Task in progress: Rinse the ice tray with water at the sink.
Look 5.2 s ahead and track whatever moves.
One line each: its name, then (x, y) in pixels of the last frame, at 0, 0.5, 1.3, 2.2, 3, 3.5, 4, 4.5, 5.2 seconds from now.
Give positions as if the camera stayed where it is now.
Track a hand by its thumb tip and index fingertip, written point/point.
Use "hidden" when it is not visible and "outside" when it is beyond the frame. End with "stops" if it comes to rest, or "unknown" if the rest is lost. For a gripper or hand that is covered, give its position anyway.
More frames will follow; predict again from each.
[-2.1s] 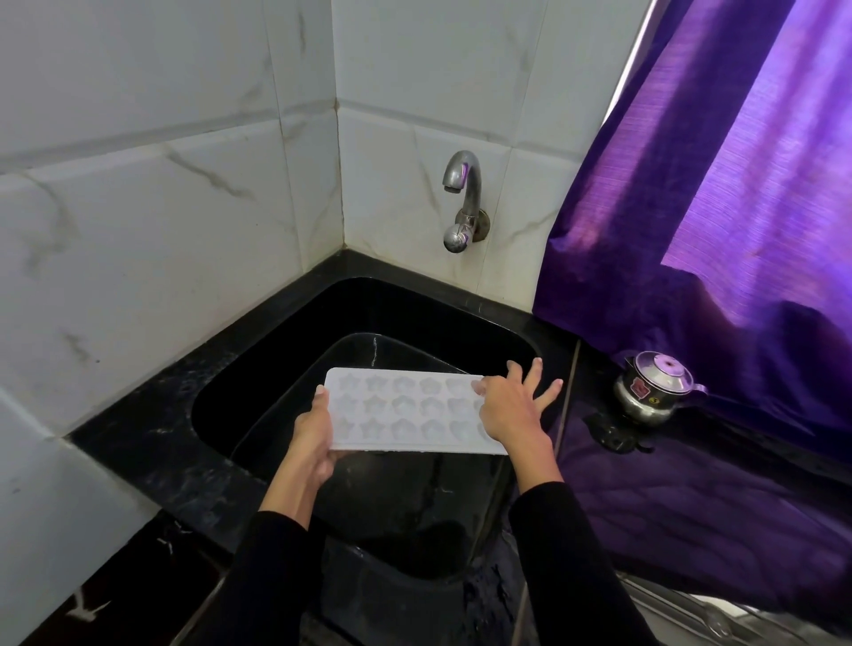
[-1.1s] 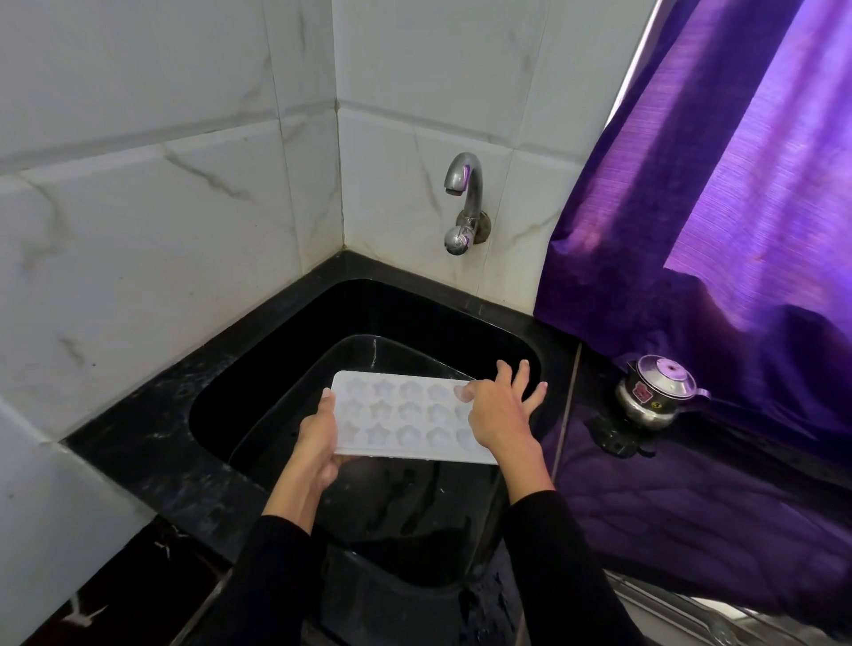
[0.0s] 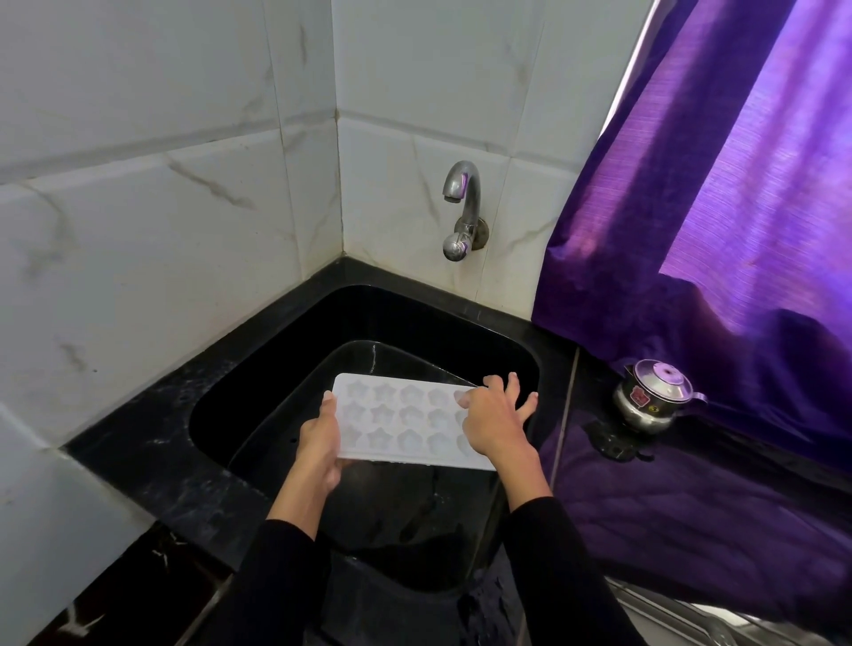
right hand: (490, 417)/(459, 405) (478, 424)/(433, 390) (476, 424)/(432, 393) (452, 416)/(406, 384) (447, 414)/(405, 382) (442, 406)/(409, 373) (420, 411)/(387, 381) (415, 401)/(379, 379) (381, 403)/(352, 379)

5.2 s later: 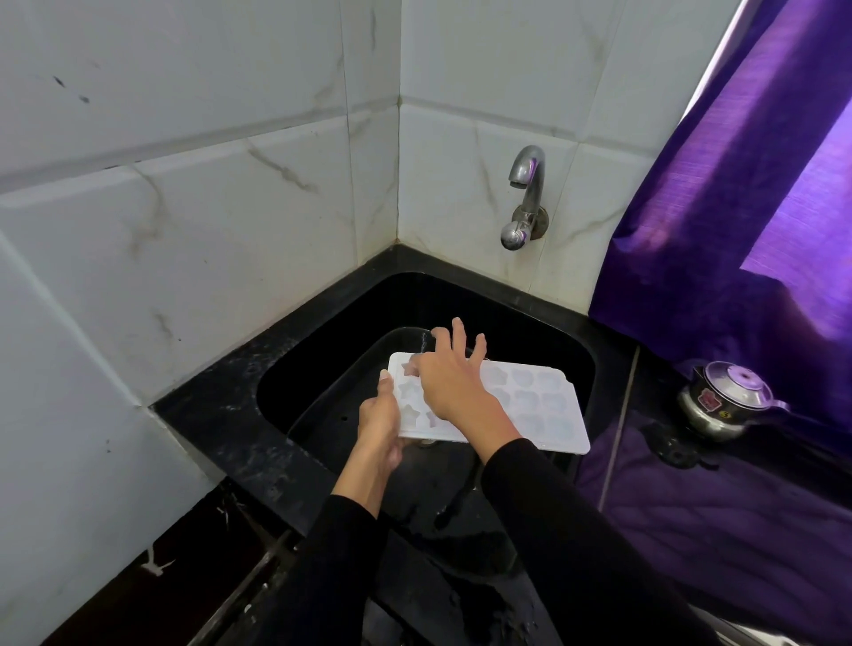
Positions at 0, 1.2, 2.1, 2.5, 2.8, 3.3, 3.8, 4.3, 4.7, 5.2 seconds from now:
white ice cube tray: (486, 402) (456, 389) (459, 389) (462, 389) (460, 389) (459, 395) (467, 391) stops
left hand: (385, 374)/(411, 390) (364, 366)/(384, 382) (367, 365)/(387, 381) (372, 363)/(389, 379) (370, 365)/(387, 380) (369, 368)/(390, 385) stops
right hand: (436, 387)/(408, 362) (562, 412)/(519, 371) (560, 406)/(527, 374) (539, 406)/(501, 388) (539, 413)/(495, 373) (541, 418)/(496, 386) (517, 417)/(470, 381) (517, 416)/(471, 382) (515, 416)/(470, 390) (496, 408)/(459, 376)

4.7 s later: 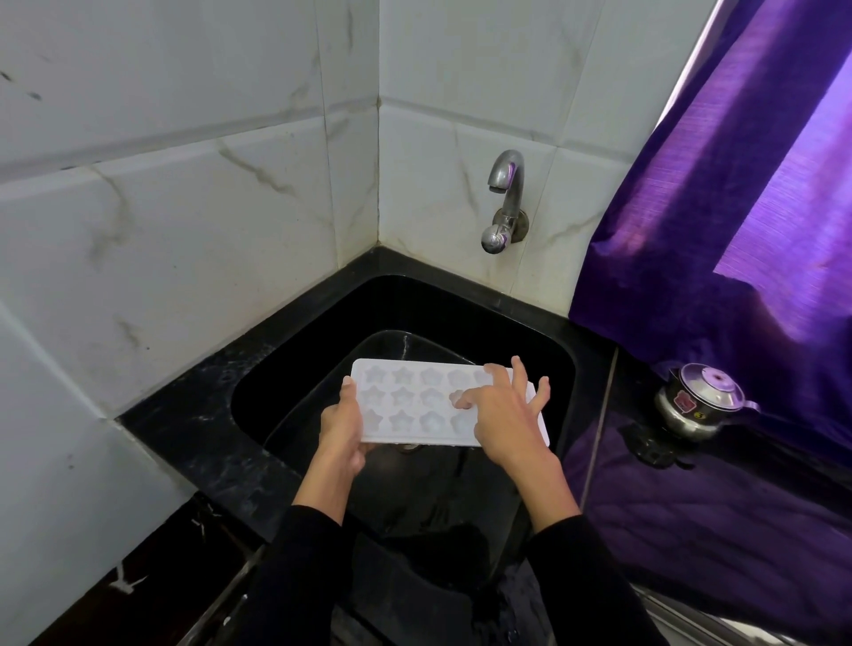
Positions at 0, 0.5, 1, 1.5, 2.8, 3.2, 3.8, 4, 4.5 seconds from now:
right hand: (496, 422)/(451, 396) (477, 414)/(440, 382) (474, 414)/(429, 386) (469, 415)/(426, 387) (425, 410)/(402, 390) (430, 403)/(409, 388) (402, 418)/(373, 387) (399, 416)/(372, 385) (449, 394)/(404, 358)

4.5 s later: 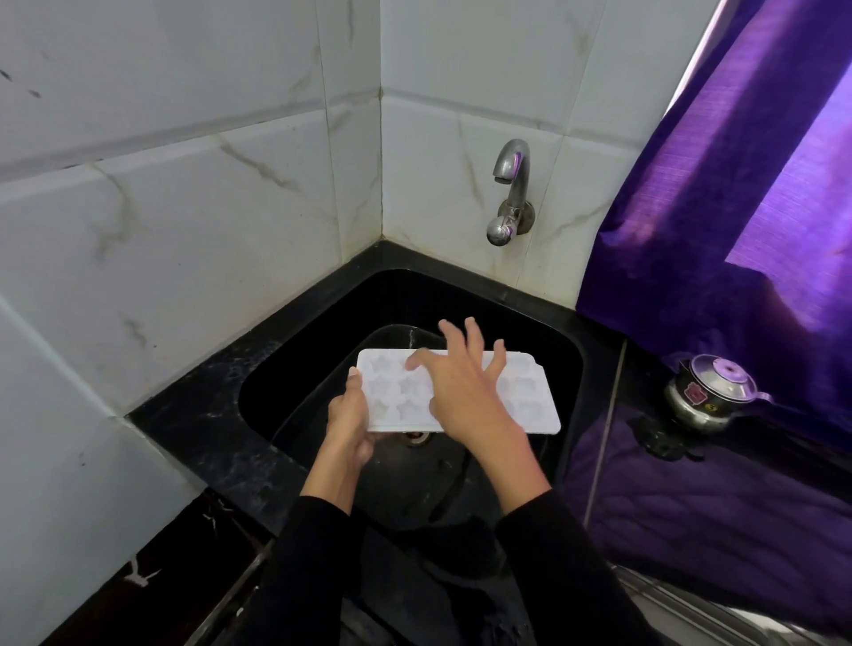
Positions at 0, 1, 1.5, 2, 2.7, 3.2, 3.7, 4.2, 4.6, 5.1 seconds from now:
white ice cube tray: (457, 392) (439, 387) (441, 389) (441, 389) (444, 388) (445, 390) (447, 390) stops
right hand: (456, 390)/(411, 354) (553, 429)/(507, 403) (552, 429)/(511, 397) (549, 431)/(509, 399) (521, 431)/(482, 399) (523, 435)/(484, 407) (510, 430)/(469, 399) (503, 435)/(460, 403) (503, 436)/(458, 403) (493, 431)/(452, 400)

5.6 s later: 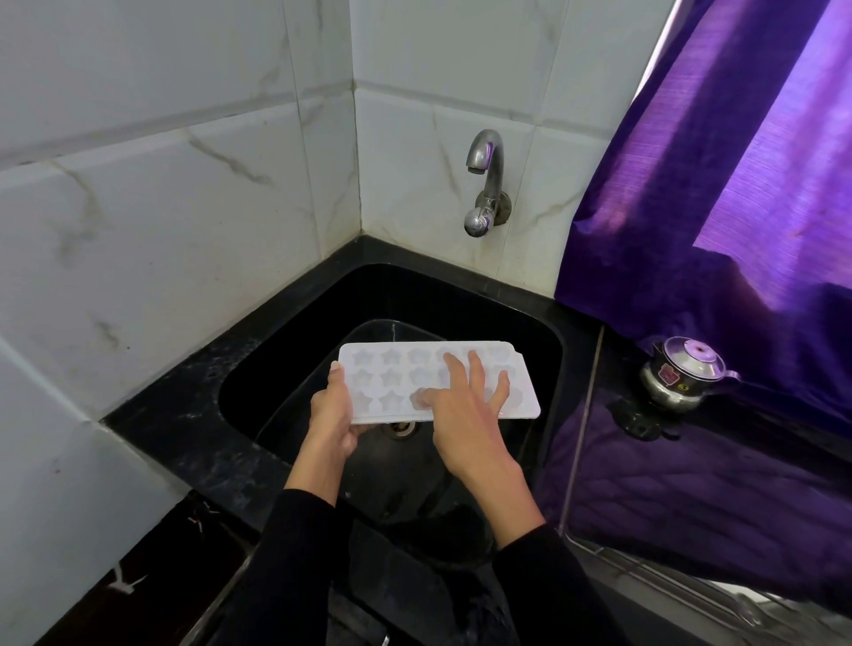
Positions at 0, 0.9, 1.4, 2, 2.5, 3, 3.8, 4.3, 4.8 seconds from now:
white ice cube tray: (437, 381) (443, 382) (445, 384) (446, 380) (445, 381) (439, 381) (457, 382) (445, 381) (426, 381)
left hand: (340, 365)/(361, 379) (344, 365)/(366, 381) (345, 368)/(369, 384) (345, 367)/(368, 380) (345, 365)/(367, 380) (342, 364)/(363, 376) (360, 383)/(383, 401) (384, 400)/(399, 427) (393, 398)/(400, 426)
right hand: (454, 419)/(415, 393) (455, 416)/(414, 386) (418, 416)/(390, 398) (403, 417)/(370, 388) (383, 417)/(364, 398) (463, 368)/(459, 329) (532, 349)/(529, 346) (478, 338)/(481, 334) (429, 360)/(431, 341)

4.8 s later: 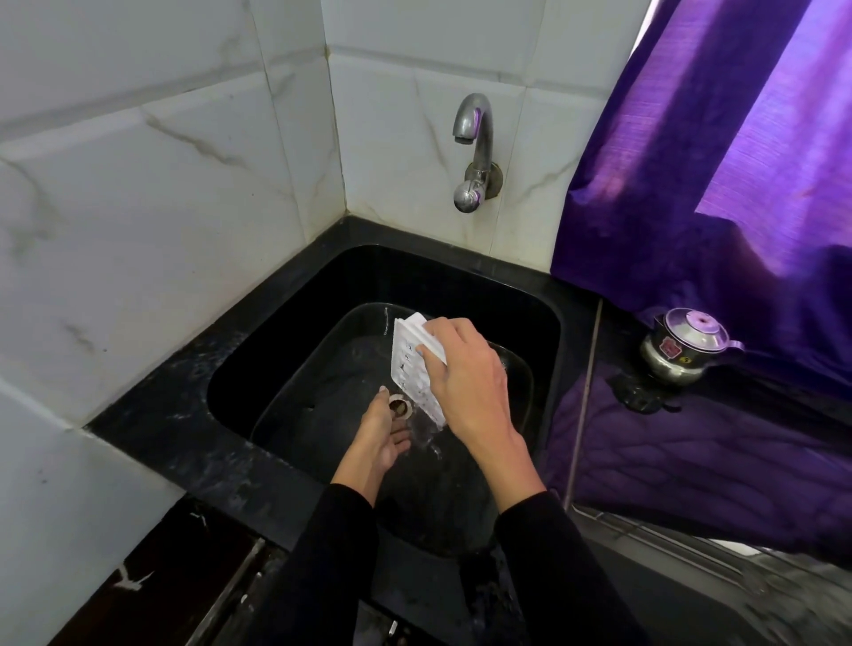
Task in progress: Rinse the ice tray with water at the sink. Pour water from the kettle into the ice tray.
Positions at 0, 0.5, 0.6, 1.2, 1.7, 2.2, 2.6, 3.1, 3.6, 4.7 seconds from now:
white ice cube tray: (421, 370) (420, 376) (422, 387) (451, 385) (579, 404) (682, 472) (694, 481) stops
small steel kettle with lid: (684, 345) (684, 345) (684, 345) (684, 345) (684, 345) (684, 345) (684, 345) (684, 345) (694, 343) outside
left hand: (389, 387)/(397, 414) (395, 371)/(418, 393) (400, 372)/(427, 396) (398, 376)/(416, 404) (481, 379)/(478, 392) (578, 432)/(570, 418) (592, 438)/(577, 422) (712, 403)/(668, 372) (725, 395)/(681, 344) outside
right hand: (423, 349)/(424, 328) (429, 352)/(432, 335) (424, 358)/(429, 341) (471, 365)/(473, 359) (670, 404)/(677, 398) (792, 503)/(781, 500) (802, 509)/(799, 502) (749, 361)/(749, 363) (723, 341)/(733, 363) outside

